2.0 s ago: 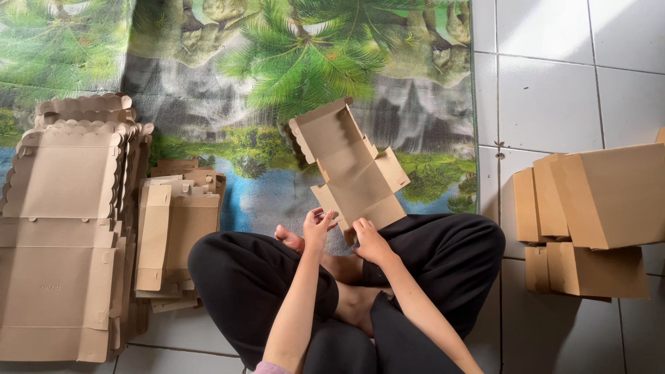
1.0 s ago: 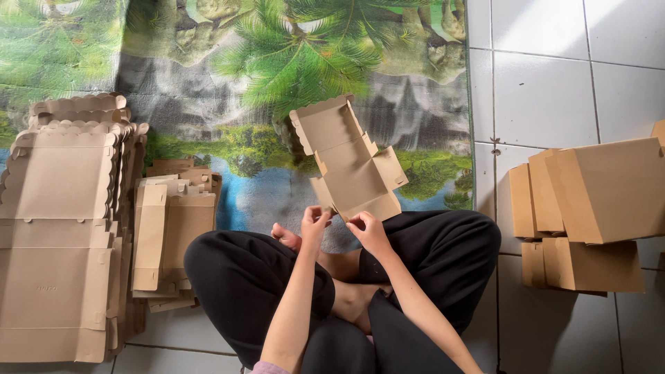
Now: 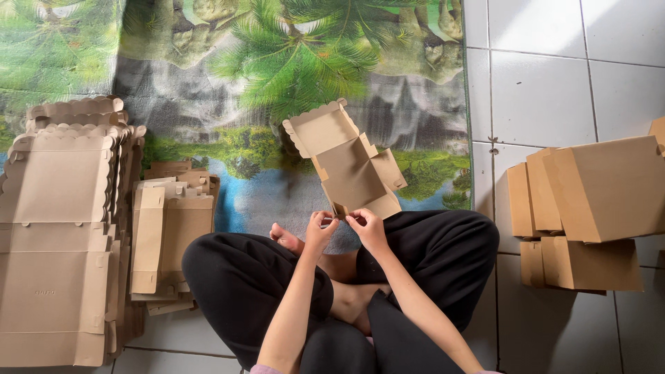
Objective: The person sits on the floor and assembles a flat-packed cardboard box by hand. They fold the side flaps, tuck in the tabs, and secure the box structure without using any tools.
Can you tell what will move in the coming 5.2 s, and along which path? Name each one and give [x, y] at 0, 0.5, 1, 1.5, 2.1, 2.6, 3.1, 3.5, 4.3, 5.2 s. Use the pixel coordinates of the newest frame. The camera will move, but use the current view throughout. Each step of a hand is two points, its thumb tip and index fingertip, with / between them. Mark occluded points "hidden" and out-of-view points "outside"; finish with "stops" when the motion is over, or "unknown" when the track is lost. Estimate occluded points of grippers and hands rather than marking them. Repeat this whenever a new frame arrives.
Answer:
right hand: [347, 217]/[348, 217] [345, 220]/[347, 220] [339, 219]/[339, 213] [340, 218]/[338, 210] [340, 214]/[339, 206] [340, 216]/[337, 208] [338, 214]/[337, 207] [341, 217]/[342, 214] stops

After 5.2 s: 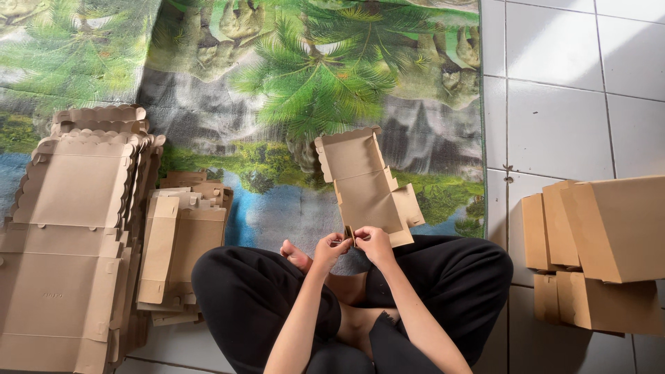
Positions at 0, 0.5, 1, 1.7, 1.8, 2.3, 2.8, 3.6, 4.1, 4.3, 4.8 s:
small brown cardboard box with scalloped lid: [364, 187] [366, 187] [365, 186] [367, 187] [367, 188] [367, 182] [367, 182] [352, 187] stops
left hand: [354, 240]/[349, 240] [346, 230]/[343, 235] [349, 233]/[346, 236] [329, 224]/[341, 230] [329, 224]/[341, 230] [314, 229]/[326, 238] [337, 238]/[342, 240] [352, 244]/[348, 245] [356, 248]/[355, 246] [358, 249]/[356, 245] [358, 248]/[356, 240]
right hand: [356, 240]/[352, 234] [355, 236]/[352, 231] [353, 234]/[349, 230] [347, 235]/[352, 239] [349, 234]/[353, 239] [384, 207]/[383, 205] [397, 223]/[399, 218] [362, 240]/[370, 233] stops

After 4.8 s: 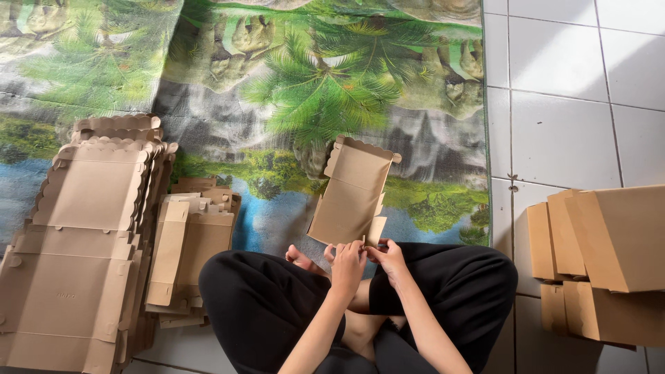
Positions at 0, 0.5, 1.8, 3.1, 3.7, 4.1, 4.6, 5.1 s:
small brown cardboard box with scalloped lid: [353, 195] [352, 197] [353, 199] [361, 201] [359, 200] [360, 201] [361, 201] [368, 203]
left hand: [363, 253]/[361, 246] [362, 245]/[364, 240] [349, 242]/[353, 232] [332, 247]/[330, 231] stops
right hand: [365, 246]/[375, 241] [367, 243]/[376, 238] [373, 252]/[372, 257] [391, 246]/[392, 249] [392, 244]/[393, 248] [388, 245]/[391, 252] [388, 244]/[391, 254] [389, 231]/[399, 243]

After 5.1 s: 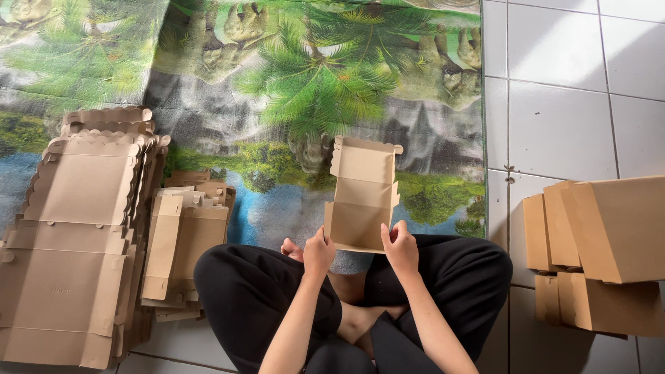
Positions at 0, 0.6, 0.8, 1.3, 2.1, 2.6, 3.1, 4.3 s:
small brown cardboard box with scalloped lid: [363, 196] [362, 207] [359, 204] [354, 204] [357, 207] [357, 210] [356, 218] [356, 221]
left hand: [328, 238]/[324, 226] [345, 236]/[335, 246] [328, 226]/[326, 216] [326, 222]/[327, 212] [333, 227]/[321, 217] [327, 225]/[320, 218] stops
right hand: [383, 225]/[394, 237] [384, 232]/[393, 240] [378, 236]/[387, 242] [376, 236]/[386, 242] [318, 199]/[330, 183] [338, 204]/[338, 197] [334, 225]/[334, 222] [333, 231]/[334, 228]

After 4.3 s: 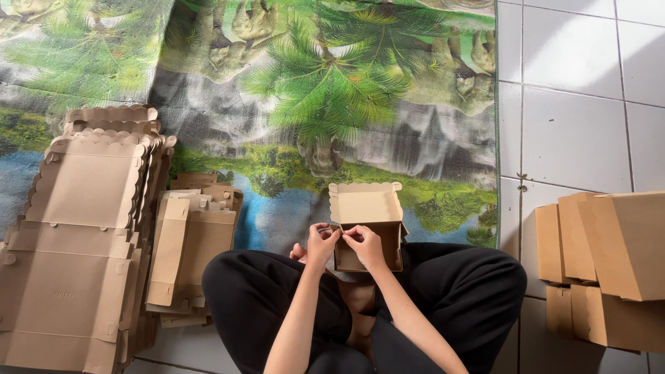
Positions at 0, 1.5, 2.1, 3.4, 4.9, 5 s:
small brown cardboard box with scalloped lid: [368, 228] [368, 229] [369, 229] [369, 227] [370, 214] [371, 215]
left hand: [339, 232]/[328, 227] [340, 234]/[327, 224] [327, 225]/[328, 223] [327, 226]/[328, 223] [384, 266]/[395, 245] [385, 266]/[397, 247]
right hand: [344, 238]/[345, 235] [340, 233]/[347, 234] [337, 230]/[345, 235] [428, 230]/[431, 220] [404, 227]/[405, 231] [405, 226]/[406, 231]

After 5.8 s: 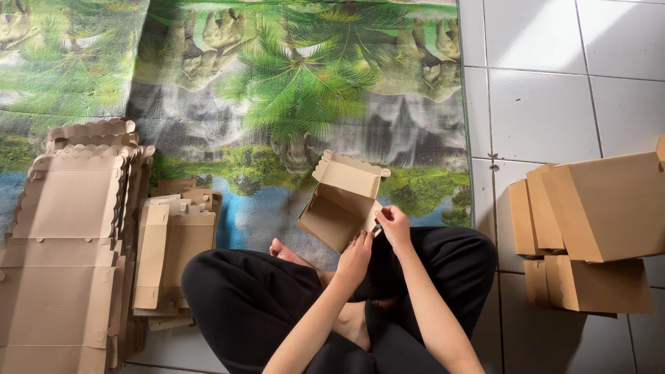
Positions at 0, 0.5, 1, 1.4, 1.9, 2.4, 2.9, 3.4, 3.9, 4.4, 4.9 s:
left hand: [362, 249]/[369, 231] [354, 253]/[363, 244] [364, 258]/[373, 247] [373, 246]/[369, 239] [382, 214]/[372, 211] [373, 217]/[370, 213] [374, 217]/[371, 214] [374, 221]/[373, 218] [376, 220]/[373, 217] [371, 214]/[370, 214] [369, 216]/[369, 215]

